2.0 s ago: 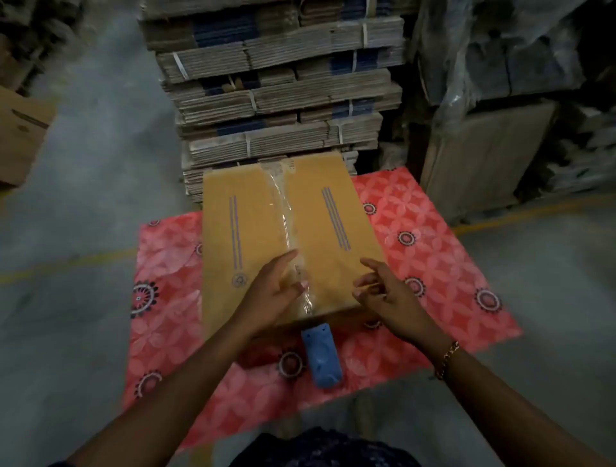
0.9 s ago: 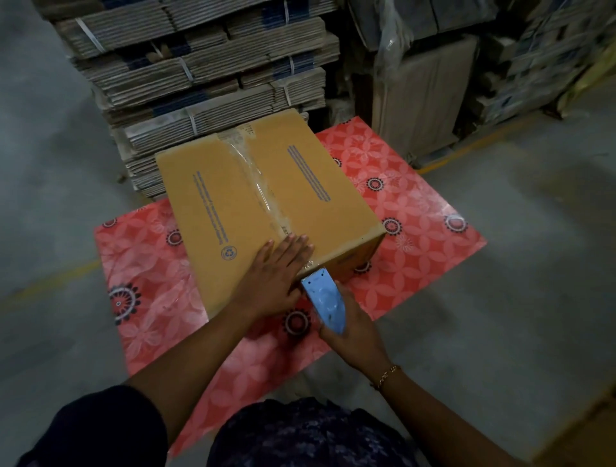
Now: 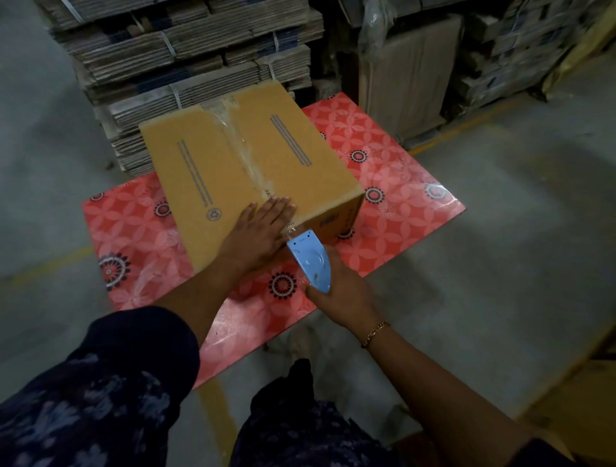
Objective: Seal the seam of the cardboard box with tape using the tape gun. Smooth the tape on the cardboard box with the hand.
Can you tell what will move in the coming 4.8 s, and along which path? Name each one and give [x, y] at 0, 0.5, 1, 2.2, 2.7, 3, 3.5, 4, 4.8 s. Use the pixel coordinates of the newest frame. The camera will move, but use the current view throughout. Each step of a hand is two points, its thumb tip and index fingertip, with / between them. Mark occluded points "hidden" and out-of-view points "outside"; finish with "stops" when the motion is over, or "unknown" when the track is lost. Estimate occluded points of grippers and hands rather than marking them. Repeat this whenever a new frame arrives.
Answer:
left hand: [287, 232]/[290, 203] [289, 235]/[290, 205] [291, 232]/[290, 204] [286, 206]/[288, 182] [288, 210]/[287, 181] [287, 208]/[288, 181] [283, 219]/[281, 230] [287, 224]/[291, 228] [289, 212]/[293, 215]
right hand: [304, 283]/[320, 244] [312, 294]/[327, 254] [308, 283]/[323, 257] [320, 278]/[309, 249] [312, 250]/[313, 243] [299, 206]/[300, 213] [301, 213]/[304, 214] [300, 210]/[301, 215] [298, 209]/[299, 212]

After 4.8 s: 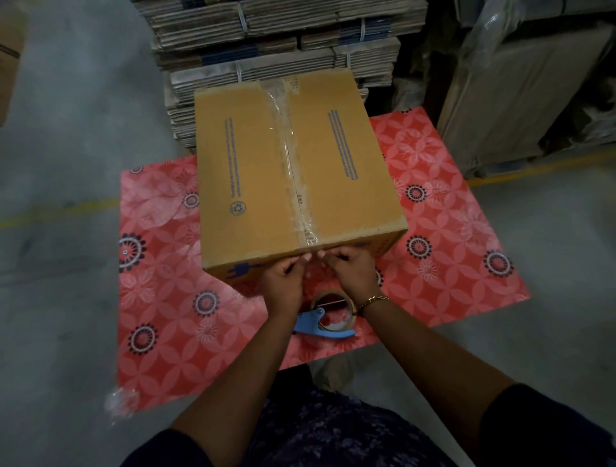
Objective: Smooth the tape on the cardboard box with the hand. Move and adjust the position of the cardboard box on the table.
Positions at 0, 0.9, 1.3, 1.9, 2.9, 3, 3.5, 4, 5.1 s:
brown cardboard box: [295, 177] [295, 177] [295, 177] [295, 177] [295, 177] [295, 177] [292, 175] [295, 189] [195, 193]
left hand: [308, 254]/[312, 260] [284, 278]/[276, 295] [307, 230]/[316, 205] [300, 230]/[313, 208] [304, 228]/[317, 206] [304, 229]/[314, 204] [233, 234]/[186, 229] [229, 252]/[228, 254] [123, 263]/[118, 271]
right hand: [320, 253]/[320, 258] [320, 252]/[320, 259] [321, 253]/[322, 257] [358, 256]/[361, 262] [400, 242]/[391, 245] [421, 214]/[425, 221] [365, 201]/[372, 197] [369, 222]/[373, 209] [268, 218]/[275, 196]

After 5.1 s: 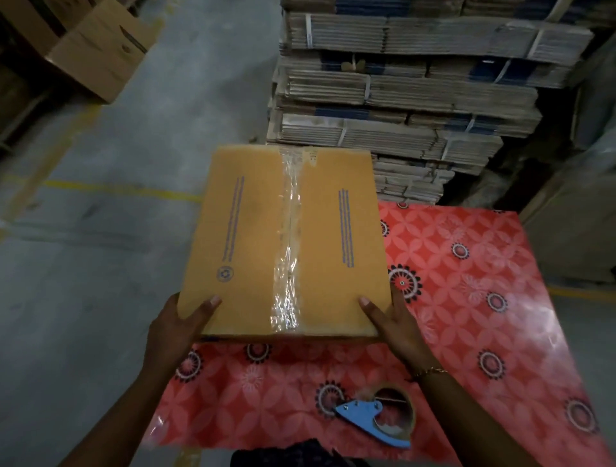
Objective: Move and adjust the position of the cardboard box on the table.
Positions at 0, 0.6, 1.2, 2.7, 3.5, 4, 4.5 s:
blue tape gun with clear tape roll: [379, 416] [379, 416] [396, 407] [503, 188] [451, 194] [392, 250] [376, 274]
left hand: [212, 297]/[197, 297] [276, 382]/[286, 396] [330, 388]/[336, 402] [504, 188]/[529, 189] [438, 178]/[476, 205] [385, 238]/[405, 251] [360, 264]/[358, 267]
right hand: [364, 299]/[374, 276] [413, 412]/[421, 423] [418, 392]/[432, 401] [597, 366]/[549, 356] [477, 337]/[494, 378] [412, 339]/[423, 363] [385, 342]/[390, 354]

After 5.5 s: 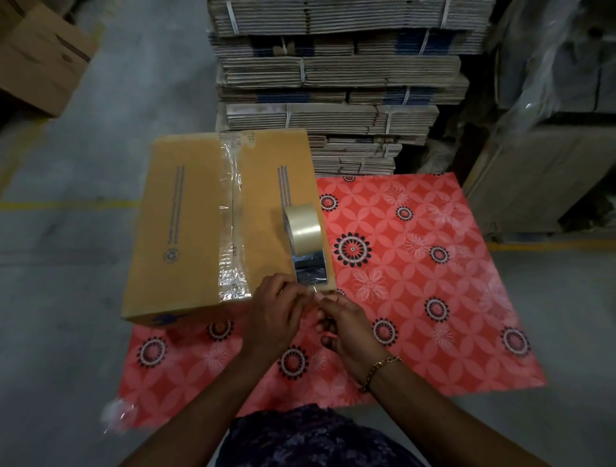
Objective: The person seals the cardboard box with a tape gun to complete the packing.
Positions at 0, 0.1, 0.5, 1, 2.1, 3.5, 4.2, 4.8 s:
left hand: [302, 298]/[305, 291] [300, 298]/[302, 292] [305, 296]/[305, 296] [304, 297]/[304, 296] [310, 288]/[305, 294] [310, 275]/[320, 295] [311, 285]/[316, 298] [286, 270]/[290, 262]
right hand: [315, 296]/[314, 304] [315, 287]/[306, 305] [339, 306]/[335, 290] [327, 293]/[327, 288] [336, 289]/[330, 291] [317, 278]/[320, 294] [323, 286]/[318, 296] [339, 258]/[337, 250]

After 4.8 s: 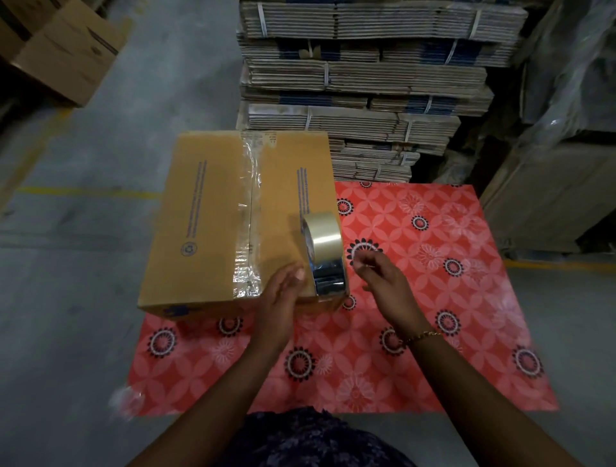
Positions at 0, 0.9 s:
blue tape gun with clear tape roll: [324, 252] [437, 251]
left hand: [303, 273]/[307, 264] [435, 243]/[436, 239]
right hand: [356, 264]/[353, 255] [435, 278]/[428, 244]

